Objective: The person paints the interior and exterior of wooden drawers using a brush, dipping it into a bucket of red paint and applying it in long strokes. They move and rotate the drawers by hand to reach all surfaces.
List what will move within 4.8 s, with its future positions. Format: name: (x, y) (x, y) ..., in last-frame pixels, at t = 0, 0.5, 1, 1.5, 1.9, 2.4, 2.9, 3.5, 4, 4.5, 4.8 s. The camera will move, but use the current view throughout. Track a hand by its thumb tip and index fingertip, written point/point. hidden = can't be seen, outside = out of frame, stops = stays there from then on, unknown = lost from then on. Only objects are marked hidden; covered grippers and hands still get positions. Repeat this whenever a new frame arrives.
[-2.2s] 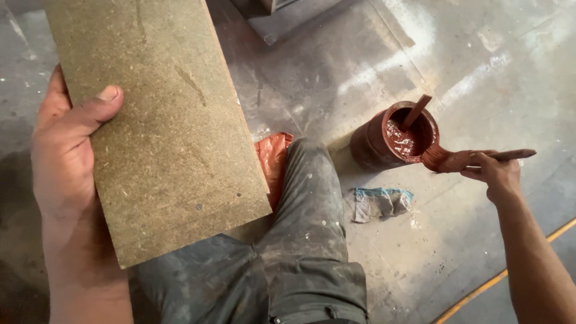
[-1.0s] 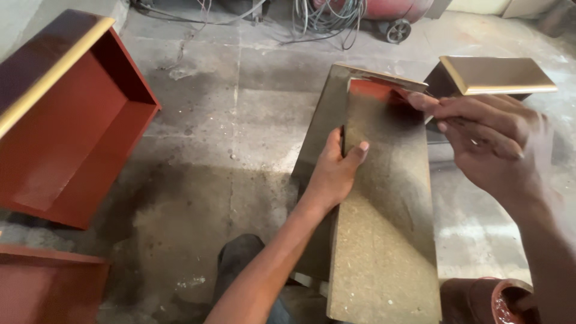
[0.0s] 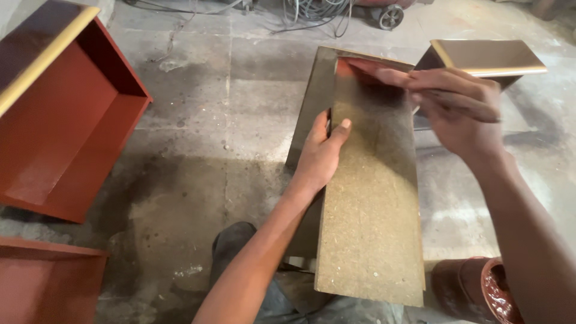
paintbrush: (409, 83) (437, 101) (465, 96) (446, 163) (492, 146) (480, 119) (475, 106) (472, 119) outside (502, 148) (484, 308)
left hand: (346, 123)/(342, 110) (346, 123)/(342, 112) (331, 194)/(338, 183) (342, 161)/(330, 140) (337, 161)/(321, 136) (353, 318)/(360, 298) outside (347, 169)/(329, 136) (329, 170)/(306, 134) (327, 165)/(304, 129) (323, 165)/(302, 128)
right hand: (412, 95)/(411, 86) (439, 112)/(440, 104) (468, 97)/(468, 90) (453, 166)/(445, 165) (491, 134)/(488, 137) (489, 115)/(495, 113) (490, 113)/(489, 117) (481, 109)/(484, 111) outside (511, 148)/(512, 142) (482, 310)/(479, 293)

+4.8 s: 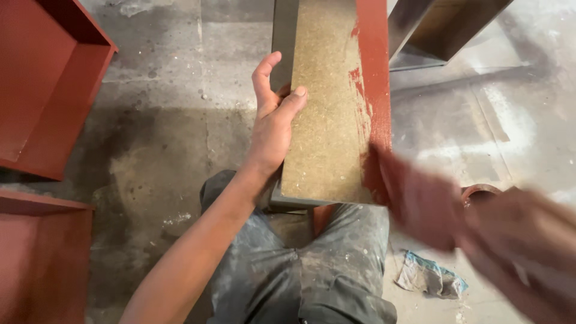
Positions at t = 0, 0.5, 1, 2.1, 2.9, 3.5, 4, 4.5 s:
wooden drawer with bare interior: (331, 101) (336, 102) (339, 106) (321, 100) (321, 82) (349, 104) (343, 83) (345, 95)
paintbrush: (455, 221) (420, 185) (466, 185) (392, 155) outside (388, 28) (347, 182) outside
left hand: (301, 94)/(279, 57) (279, 113)/(310, 113) (288, 124)/(321, 126) (279, 124)/(325, 131) (270, 123)/(311, 121) (323, 159)/(338, 142) (325, 175)/(346, 151) (322, 116)/(329, 95)
right hand: (453, 223)/(451, 208) (347, 198)/(355, 179) (418, 184)/(430, 178) (394, 181)/(401, 177) (332, 29)/(318, 22) (387, 33)/(390, 29) (378, 220)/(365, 203) outside

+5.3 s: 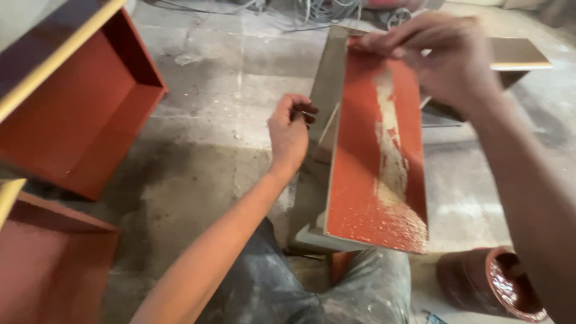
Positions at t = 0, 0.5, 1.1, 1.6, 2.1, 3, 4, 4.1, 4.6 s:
paintbrush: (392, 43) (493, 200) (405, 134) (466, 145) (411, 157) (390, 94) (450, 297) (479, 304) (483, 221)
left hand: (303, 116)/(314, 104) (302, 113)/(308, 104) (307, 112)/(314, 97) (305, 115)/(310, 96) (300, 116)/(303, 98) (290, 117)/(290, 99) (308, 125)/(313, 119) (306, 124)/(311, 116) (293, 120)/(298, 103)
right hand: (393, 57)/(380, 52) (500, 221)/(449, 191) (418, 152)/(396, 132) (480, 137)/(471, 129) (428, 171)/(410, 165) (392, 104)/(379, 105) (447, 284)/(433, 285) (457, 289)/(445, 289) (483, 227)/(490, 222)

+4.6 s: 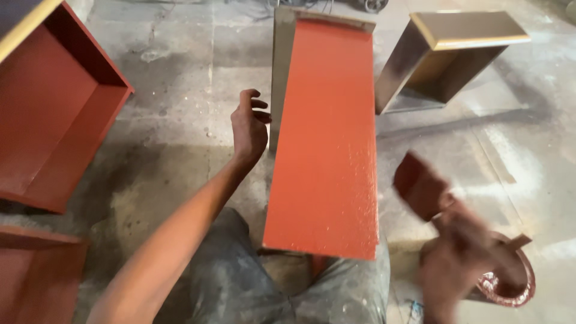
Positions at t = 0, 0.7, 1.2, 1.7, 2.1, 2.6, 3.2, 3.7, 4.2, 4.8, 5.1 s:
wooden drawer with bare interior: (324, 135) (321, 124) (325, 127) (385, 149) (384, 162) (388, 156) (337, 161) (324, 163) (323, 161) (320, 179) (318, 177)
paintbrush: (445, 212) (378, 224) (390, 243) (517, 272) (476, 250) (446, 234) (424, 222) (423, 278) outside outside (549, 311)
left hand: (255, 114)/(258, 96) (264, 116)/(272, 118) (292, 183)/(298, 160) (405, 206)/(417, 198) (297, 204)/(281, 188) (284, 198)/(279, 198) (257, 170)/(249, 171) (253, 177)/(247, 178) (294, 212)/(288, 191) (307, 222)/(307, 217) (302, 233)/(303, 228)
right hand: (446, 219)/(452, 213) (363, 230)/(376, 219) (374, 224)/(386, 214) (448, 237)/(443, 220) (477, 250)/(464, 231) (470, 226)/(465, 223) (412, 212)/(418, 209) (419, 283)/(419, 272) outside outside (553, 309)/(560, 309)

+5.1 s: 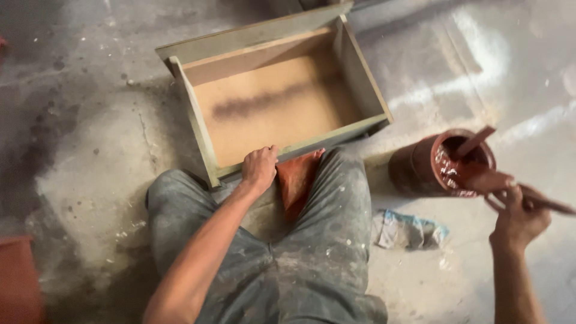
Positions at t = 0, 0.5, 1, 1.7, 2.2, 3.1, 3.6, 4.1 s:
wooden drawer with bare interior: (275, 97) (268, 102) (270, 102) (285, 103) (281, 96) (284, 96) (282, 92) (283, 90)
paintbrush: (504, 187) (515, 196) (491, 184) (505, 208) (456, 148) (322, 71) (331, 64) (321, 77)
left hand: (271, 162)/(272, 156) (269, 164)/(264, 161) (271, 164)/(267, 155) (236, 147)/(232, 130) (227, 109)/(217, 101) (226, 113)/(216, 108) stops
right hand: (508, 185)/(513, 184) (525, 195)/(525, 194) (498, 195)/(497, 187) (504, 219)/(509, 207) (454, 165)/(459, 151) (323, 85)/(323, 77) (333, 90)/(335, 73) (335, 99)/(328, 78)

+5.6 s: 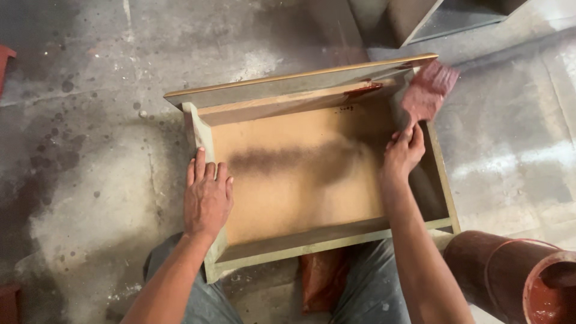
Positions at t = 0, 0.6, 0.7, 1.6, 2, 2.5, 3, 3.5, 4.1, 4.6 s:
wooden drawer with bare interior: (313, 167) (318, 161) (320, 160) (318, 156) (320, 155) (317, 157) (310, 153) (299, 154) (303, 154) (306, 157)
paintbrush: (421, 106) (404, 109) (391, 103) (357, 109) (257, 133) (271, 133) (240, 132) (236, 134) (223, 125) (231, 123)
left hand: (231, 178)/(221, 163) (234, 177)/(223, 163) (235, 177)/(223, 163) (234, 177)/(224, 162) (224, 172)/(212, 155) (217, 170)/(200, 153) (211, 174)/(198, 157) stops
right hand: (407, 127)/(406, 120) (391, 127)/(394, 121) (380, 119)/(384, 112) (350, 129)/(355, 119) (274, 147)/(272, 137) (278, 157)/(275, 148) (248, 149)/(245, 142) (250, 151)/(246, 143) (236, 141)/(232, 132) (241, 142)/(239, 131)

